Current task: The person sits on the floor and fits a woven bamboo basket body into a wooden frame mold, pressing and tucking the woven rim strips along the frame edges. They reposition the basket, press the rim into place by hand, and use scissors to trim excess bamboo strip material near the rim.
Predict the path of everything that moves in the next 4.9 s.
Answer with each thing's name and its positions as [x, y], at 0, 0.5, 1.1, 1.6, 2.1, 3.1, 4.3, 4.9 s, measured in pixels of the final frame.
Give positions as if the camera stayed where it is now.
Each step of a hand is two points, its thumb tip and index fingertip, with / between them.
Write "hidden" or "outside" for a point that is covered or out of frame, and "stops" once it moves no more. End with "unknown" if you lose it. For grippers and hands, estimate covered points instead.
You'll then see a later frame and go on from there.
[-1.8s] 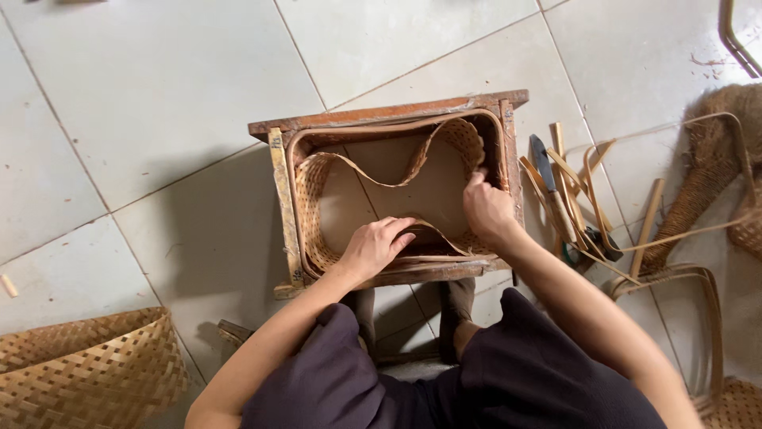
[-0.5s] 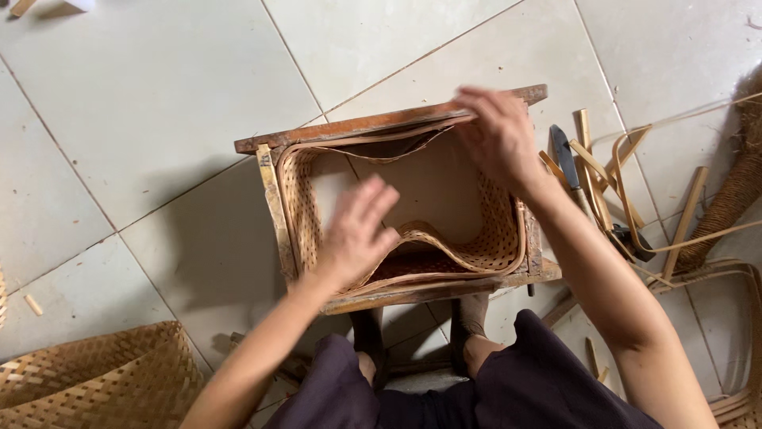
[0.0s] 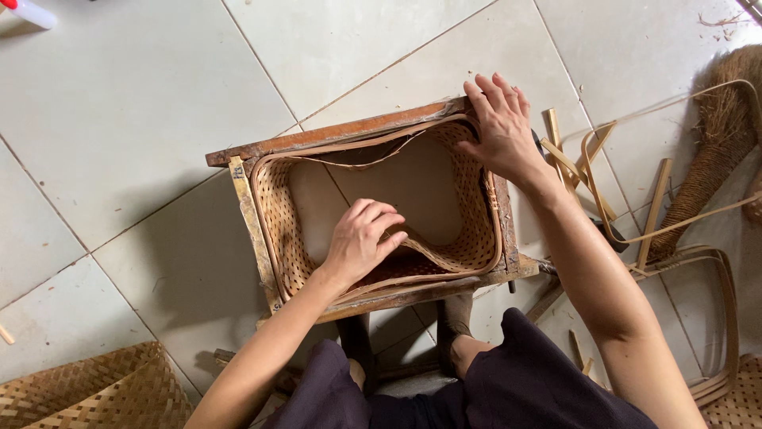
left hand: [400, 231]/[396, 217] [368, 171]/[362, 174] [366, 183]/[359, 187] [386, 205]/[377, 178] [407, 305]/[412, 259] [271, 173]/[249, 127] [409, 290]/[404, 252] [406, 282]/[403, 254]
right hand: [460, 148]/[471, 82] [462, 148]/[473, 80] [466, 141]/[470, 80] [467, 131]/[470, 81] [473, 127]/[466, 79] [361, 175]/[372, 178] [384, 252]/[370, 249] [383, 257]/[378, 258]

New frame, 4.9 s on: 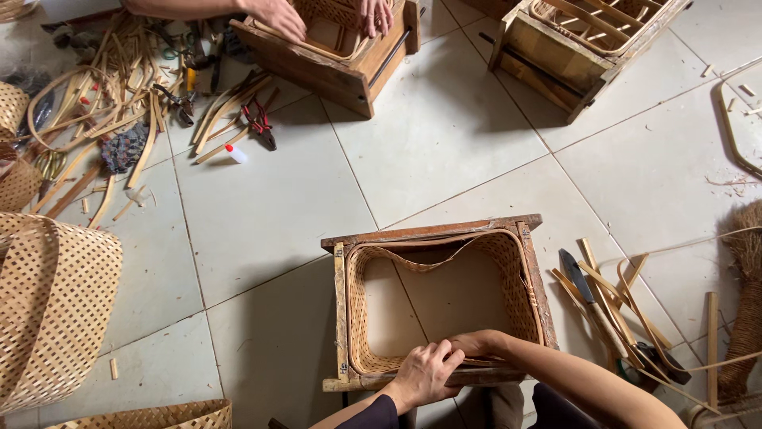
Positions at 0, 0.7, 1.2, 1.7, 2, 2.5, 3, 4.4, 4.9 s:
woven bamboo basket body: [441, 304] [435, 311] [431, 317] [440, 313] [441, 309] [441, 311] stops
left hand: [459, 389]/[457, 357] [448, 307]/[436, 276] [443, 276]/[434, 274] [422, 249]/[423, 246] [415, 247]/[417, 246] [416, 246]/[419, 245] [418, 248]/[418, 245] [378, 254]/[374, 231] [356, 266]/[354, 244]
right hand: [438, 361]/[433, 362] [514, 388]/[524, 352] [530, 379]/[547, 384] [475, 288]/[462, 273] [441, 251]/[435, 238] [443, 255]/[436, 242] [436, 249]/[435, 242] [434, 255]/[437, 248] [435, 254]/[438, 248]

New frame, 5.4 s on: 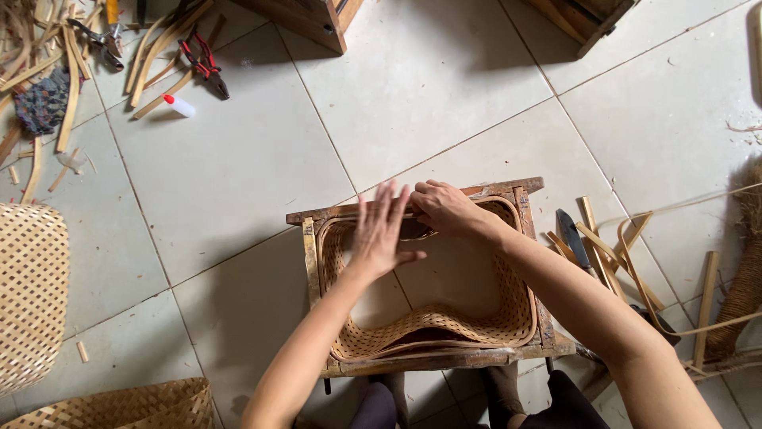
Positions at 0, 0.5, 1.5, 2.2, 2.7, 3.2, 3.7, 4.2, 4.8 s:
left hand: [418, 255]/[396, 184] [427, 229]/[407, 200] [398, 221]/[398, 209] [391, 218]/[395, 199] [428, 247]/[405, 187] [426, 230]/[407, 193] [425, 225]/[408, 198] [427, 230]/[409, 199] [433, 226]/[409, 200]
right hand: [416, 217]/[417, 205] [420, 215]/[410, 198] [418, 220]/[420, 210] [421, 218]/[423, 205] [419, 213]/[416, 190] [422, 215]/[427, 200] [416, 259]/[414, 253] [390, 242]/[376, 224] [410, 331]/[399, 336]

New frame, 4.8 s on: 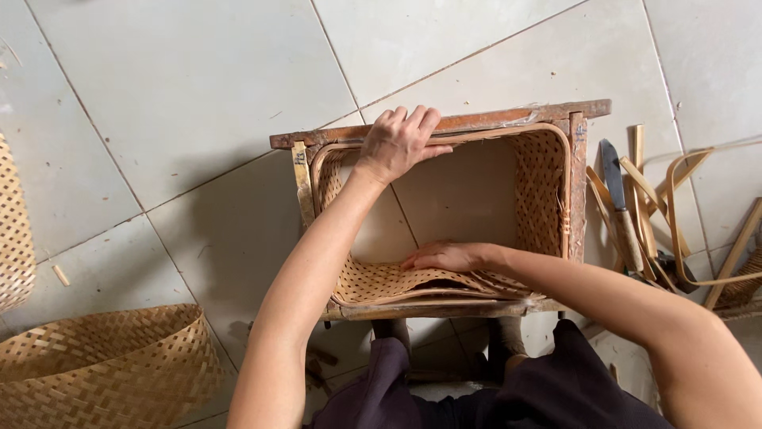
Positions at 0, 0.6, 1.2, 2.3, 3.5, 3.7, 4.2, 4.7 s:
woven bamboo basket body: [438, 218] [437, 219] [428, 223] [411, 227] [440, 217] [438, 214] [437, 213] [428, 215]
thin rectangular bamboo hoop: [720, 212] [720, 212] [720, 212] [720, 212] [469, 182] [451, 193] [440, 202] [431, 200]
left hand: [449, 152]/[424, 117] [449, 155]/[421, 119] [426, 152]/[417, 120] [431, 162]/[406, 129] [475, 259]/[496, 250] [467, 261]/[467, 258] [459, 272]/[465, 265] [445, 255]/[450, 246]
right hand: [412, 265]/[400, 267] [411, 276]/[398, 264] [393, 158]/[382, 135] [470, 269]/[451, 254] [673, 127]/[685, 73] [531, 143]/[523, 133] [493, 131]/[496, 127] [535, 161]/[530, 150]

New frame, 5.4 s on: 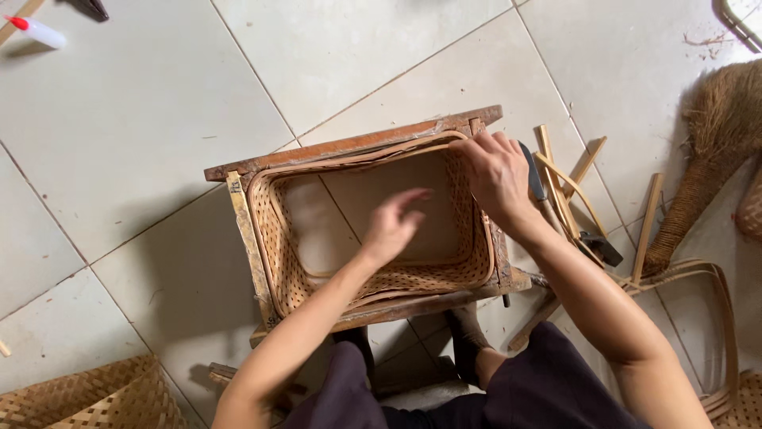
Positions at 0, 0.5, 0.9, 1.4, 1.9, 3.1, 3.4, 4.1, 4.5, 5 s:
left hand: [420, 216]/[424, 187] [329, 193]/[340, 175] [337, 197]/[344, 198] [342, 175]/[344, 174] [327, 271]/[319, 272] [374, 256]/[379, 250] [316, 232]/[281, 211] [332, 249]/[301, 225] [344, 240]/[303, 218] [329, 220]/[279, 194]
right hand: [469, 154]/[456, 145] [470, 204]/[472, 183] [456, 215]/[452, 186] [408, 255]/[421, 258] [393, 268]/[383, 259] [435, 259]/[442, 258] [369, 165]/[355, 169] [364, 161]/[354, 167] [365, 166]/[358, 169] [370, 162]/[357, 169]

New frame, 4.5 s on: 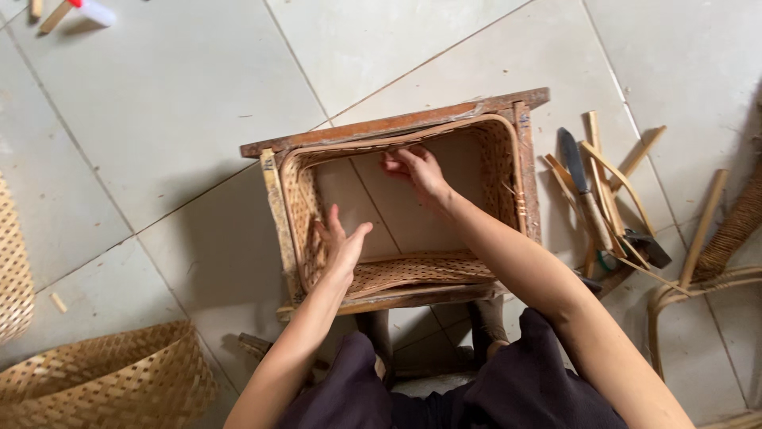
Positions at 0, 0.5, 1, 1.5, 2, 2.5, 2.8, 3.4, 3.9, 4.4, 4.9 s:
left hand: [372, 224]/[333, 200] [358, 203]/[310, 175] [362, 190]/[318, 164] [347, 261]/[340, 269] [347, 259]/[339, 266] [359, 257]/[362, 264] [404, 257]/[417, 257] [411, 266]/[413, 264] [371, 152]/[384, 141] [373, 155]/[385, 145] [379, 146]/[380, 133]
right hand: [397, 149]/[390, 151] [403, 145]/[389, 152] [408, 153]/[400, 159] [426, 256]/[422, 256] [417, 258]/[421, 251] [421, 260]/[422, 254] [483, 261]/[495, 259] [470, 251]/[486, 257] [427, 150]/[414, 128] [415, 150]/[418, 138] [416, 146]/[419, 134]

